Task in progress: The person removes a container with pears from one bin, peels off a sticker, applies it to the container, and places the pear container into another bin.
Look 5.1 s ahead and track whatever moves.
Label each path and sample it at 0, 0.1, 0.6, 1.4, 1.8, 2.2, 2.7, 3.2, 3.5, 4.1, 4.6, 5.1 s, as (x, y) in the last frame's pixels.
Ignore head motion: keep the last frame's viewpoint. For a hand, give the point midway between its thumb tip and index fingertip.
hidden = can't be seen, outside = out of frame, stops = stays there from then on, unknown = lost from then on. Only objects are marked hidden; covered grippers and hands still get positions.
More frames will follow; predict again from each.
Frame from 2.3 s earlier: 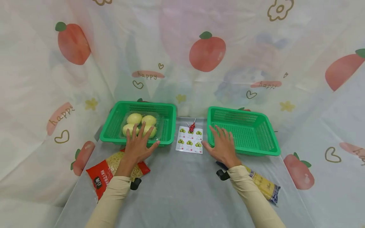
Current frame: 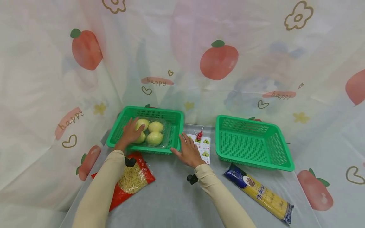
clear plastic container of pears: (149, 132) (149, 132) (148, 132) (151, 132) (156, 131) (157, 132) (158, 130) (153, 123) (154, 125) (153, 132) (156, 151) (167, 177)
left hand: (140, 121) (140, 121) (138, 119) (139, 118) (142, 116) (142, 118) (139, 118) (130, 119) (129, 121) (127, 128) (130, 143) (145, 166)
right hand: (176, 142) (176, 142) (175, 142) (176, 142) (175, 142) (175, 142) (176, 142) (175, 142) (176, 142) (182, 142) (193, 143) (202, 148)

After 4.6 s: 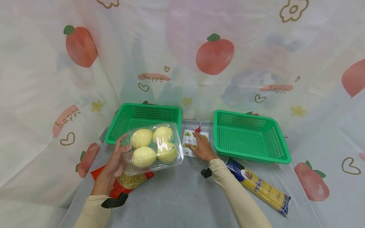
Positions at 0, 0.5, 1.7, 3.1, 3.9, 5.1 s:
clear plastic container of pears: (153, 148) (166, 173) (184, 186) (187, 184) stops
white pear label sticker: (202, 150) (202, 150) (204, 146) (201, 152) (185, 170) (187, 171)
left hand: (128, 140) (143, 163) (166, 170) (176, 167) stops
right hand: (191, 139) (200, 144) (203, 147) (201, 153) (185, 168) (190, 167)

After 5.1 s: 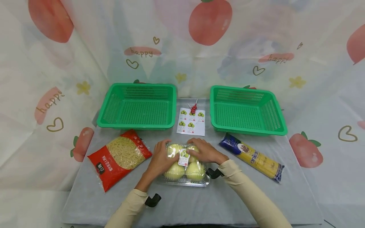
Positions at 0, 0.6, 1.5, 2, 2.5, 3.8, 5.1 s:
clear plastic container of pears: (185, 164) (185, 164) (186, 166) (185, 166) (185, 166) (196, 165) (214, 175)
white pear label sticker: (184, 158) (184, 159) (183, 161) (184, 158) (184, 159) (196, 159) (216, 170)
left hand: (175, 148) (178, 148) (178, 148) (175, 146) (175, 146) (174, 141) (217, 117)
right hand: (188, 148) (187, 153) (185, 153) (184, 156) (187, 150) (219, 148) (240, 161)

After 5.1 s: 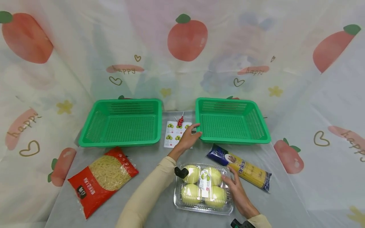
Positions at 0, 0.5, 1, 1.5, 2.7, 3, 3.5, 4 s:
clear plastic container of pears: (203, 188) (203, 188) (203, 188) (209, 186) (231, 116) (224, 118) (225, 121) (225, 122)
white pear label sticker: (205, 182) (205, 182) (205, 182) (210, 178) (228, 110) (222, 113) (228, 114) (230, 115)
right hand: (228, 171) (227, 171) (227, 171) (234, 167) (254, 100) (244, 107) (245, 114) (250, 111)

